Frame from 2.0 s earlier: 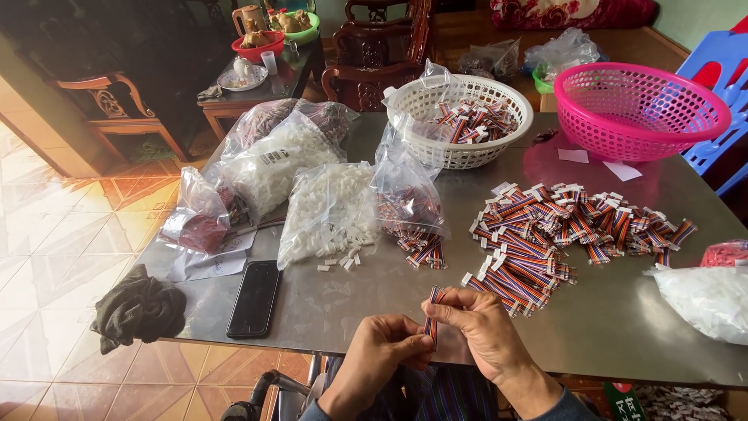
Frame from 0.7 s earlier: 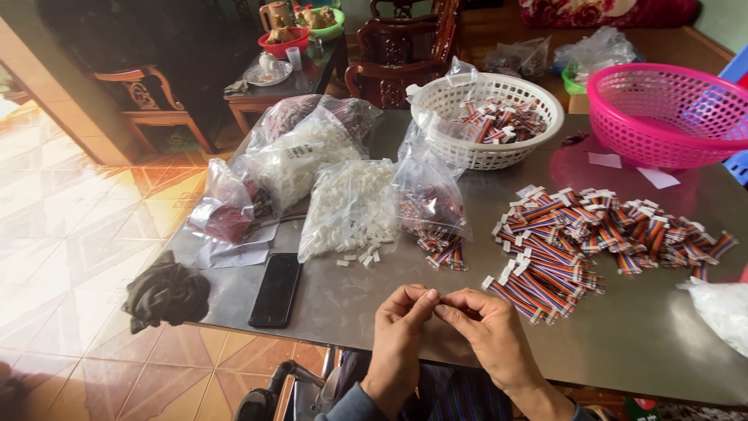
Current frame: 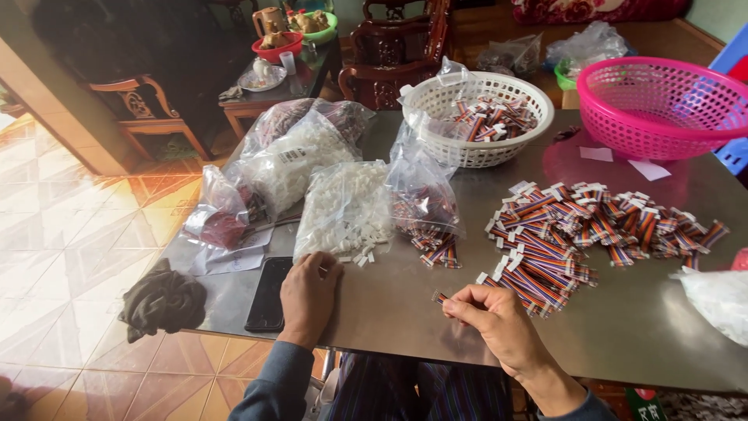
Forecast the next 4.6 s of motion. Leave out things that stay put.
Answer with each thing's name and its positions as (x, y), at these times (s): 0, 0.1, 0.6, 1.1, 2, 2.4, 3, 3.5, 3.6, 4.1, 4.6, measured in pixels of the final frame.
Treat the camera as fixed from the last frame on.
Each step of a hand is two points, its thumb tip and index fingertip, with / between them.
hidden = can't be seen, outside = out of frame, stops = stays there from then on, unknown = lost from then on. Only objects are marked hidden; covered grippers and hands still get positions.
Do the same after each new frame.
left hand: (338, 265)/(335, 269) (354, 271)/(350, 269) (434, 299)/(437, 302) (427, 294)/(434, 288) (433, 299)/(442, 292) (432, 306)/(439, 299) (435, 305)/(441, 299) (435, 304)/(441, 299) (435, 305)/(441, 299) (428, 303)/(435, 297) (433, 292)/(432, 310)

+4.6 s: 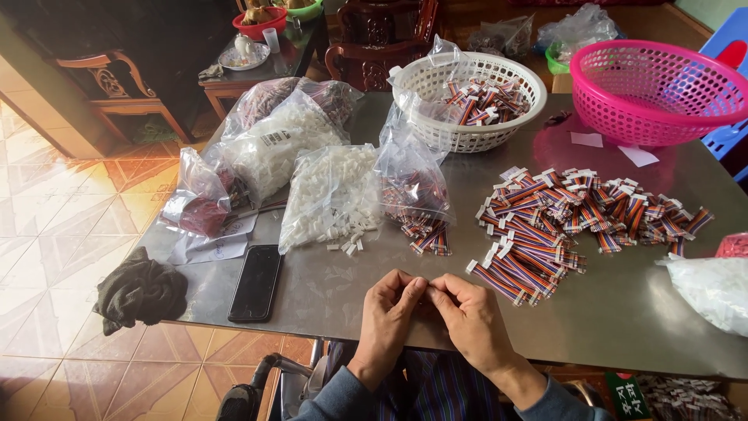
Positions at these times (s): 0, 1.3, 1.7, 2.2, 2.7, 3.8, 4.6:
multicolored ribbon cable: (428, 292) (492, 268) stops
multicolored ribbon cable: hidden (411, 253) (434, 270) (436, 295) (430, 322) (438, 294) (443, 283)
left hand: (423, 279)/(422, 297) (399, 270)/(397, 252) (430, 293)/(415, 281) (429, 316)/(425, 281) (431, 297)/(420, 301) (421, 283)/(415, 299) (375, 267)/(373, 258)
right hand: (427, 289)/(426, 303) (478, 267)/(485, 267) (422, 294)/(420, 296) (427, 296)/(427, 299) (419, 309)/(416, 312) (423, 297)/(416, 298) (440, 287)/(446, 302)

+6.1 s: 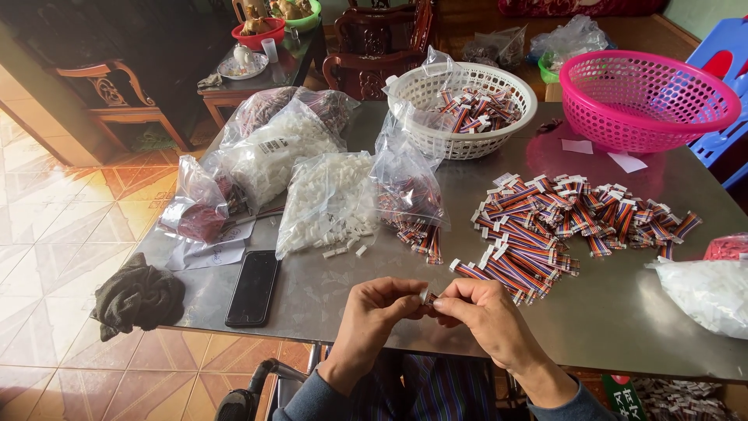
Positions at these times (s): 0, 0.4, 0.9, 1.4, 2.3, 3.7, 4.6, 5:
multicolored ribbon cable: (439, 301) (447, 301) (446, 296) (440, 294) (436, 297) (442, 325) (490, 272) hidden
small white plastic connector: (424, 295) (423, 294) (422, 292) (425, 291) (424, 293) (417, 299) (469, 263) hidden
left hand: (420, 297)/(427, 287) (418, 296)/(425, 288) (420, 293)/(426, 286) (421, 291)/(427, 283) (422, 293)/(427, 286) (413, 283)/(407, 306) (418, 253)/(421, 258) (428, 287)/(412, 265)
right hand: (434, 301)/(432, 317) (435, 297)/(434, 310) (435, 299)/(435, 308) (435, 295)/(441, 312) (428, 298)/(427, 307) (415, 305)/(421, 320) (471, 275)/(477, 291) (437, 284)/(436, 284)

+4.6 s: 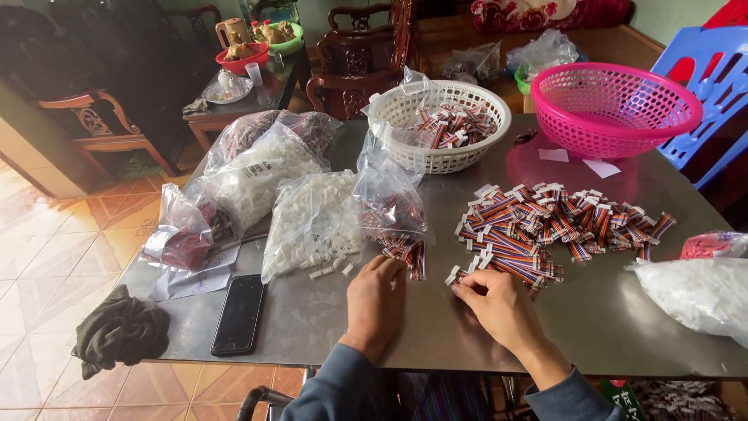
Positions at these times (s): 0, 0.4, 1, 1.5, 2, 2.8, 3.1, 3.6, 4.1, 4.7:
multicolored ribbon cable: hidden (415, 284) (419, 313) (421, 322) (416, 344) (430, 342) (427, 320) (426, 299) (423, 302) (419, 308)
left hand: (402, 270)/(406, 274) (413, 303)/(397, 282) (418, 331)/(402, 298) (422, 344)/(407, 306) (414, 318)/(410, 322) (410, 310)/(406, 320) (407, 307)/(407, 317) (369, 278)/(352, 258) (409, 309)/(410, 306) (401, 300)/(405, 296)
right hand: (456, 288)/(463, 304) (421, 300)/(421, 300) (413, 311)/(420, 318) (414, 313)/(417, 317) (404, 329)/(405, 339) (410, 324)/(423, 339) (411, 316)/(406, 326) (426, 301)/(425, 314) (422, 302)/(424, 318) (421, 312)/(420, 321)

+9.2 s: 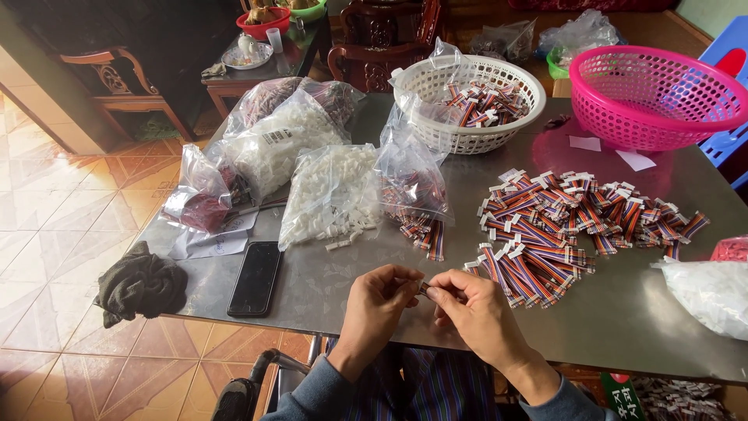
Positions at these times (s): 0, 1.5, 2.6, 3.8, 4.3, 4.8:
multicolored ribbon cable: (437, 291) (431, 283) (471, 294) (443, 274) hidden hidden
multicolored ribbon cable: hidden hidden hidden hidden (430, 265) (434, 279)
small white plastic connector: (422, 287) hidden (457, 265) hidden hidden hidden
left hand: (418, 282)/(423, 281) (420, 271)/(420, 289) (406, 271)/(416, 264) (426, 281)/(420, 290) (426, 289)/(414, 283) (430, 302)/(416, 279)
right hand: (428, 293)/(424, 297) (424, 284)/(426, 301) (460, 275)/(458, 286) (428, 291)/(433, 304) (435, 282)/(435, 275) (424, 294)/(421, 295)

